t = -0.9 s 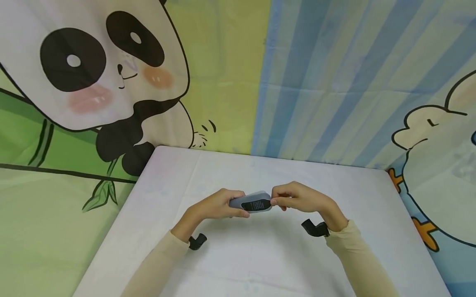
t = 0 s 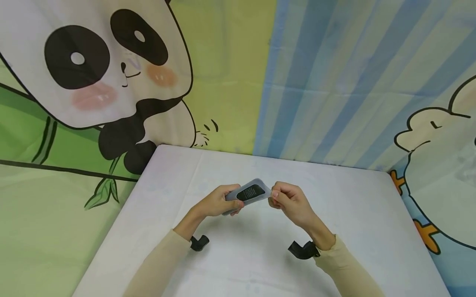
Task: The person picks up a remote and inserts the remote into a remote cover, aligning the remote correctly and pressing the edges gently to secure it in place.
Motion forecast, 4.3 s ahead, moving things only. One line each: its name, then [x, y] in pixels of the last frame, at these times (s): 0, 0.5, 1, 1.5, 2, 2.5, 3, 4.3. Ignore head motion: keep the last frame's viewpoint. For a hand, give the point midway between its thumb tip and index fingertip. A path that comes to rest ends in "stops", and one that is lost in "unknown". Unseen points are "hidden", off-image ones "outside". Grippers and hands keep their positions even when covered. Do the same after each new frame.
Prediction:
black remote control: [245, 196] [252, 185] [253, 195] [258, 191] [257, 188] [260, 202] [260, 201] [264, 193]
blue-grey remote cover: [245, 196] [252, 185] [253, 194] [257, 191] [257, 188] [260, 203] [260, 201] [264, 193]
left hand: [241, 206] [251, 197] [248, 205] [256, 204] [259, 198] [263, 203] [262, 201] [256, 191]
right hand: [272, 200] [274, 187] [276, 197] [278, 195] [275, 184] [281, 193] [277, 189] [269, 198]

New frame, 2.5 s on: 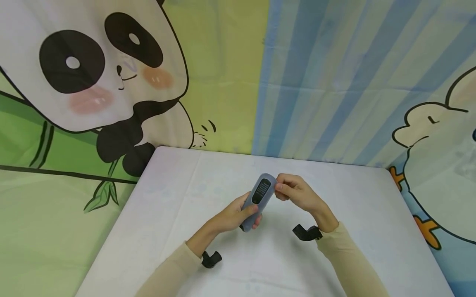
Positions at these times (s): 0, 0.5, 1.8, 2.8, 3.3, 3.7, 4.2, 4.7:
black remote control: [257, 201] [257, 200] [262, 192] [261, 191] [260, 189] [259, 191] [259, 197] [259, 198]
blue-grey remote cover: [257, 202] [257, 201] [262, 192] [261, 192] [260, 190] [259, 191] [259, 197] [259, 198]
left hand: [260, 202] [260, 200] [254, 190] [255, 190] [253, 188] [253, 187] [253, 194] [253, 195]
right hand: [278, 191] [274, 188] [266, 197] [267, 191] [265, 189] [262, 190] [262, 196] [262, 197]

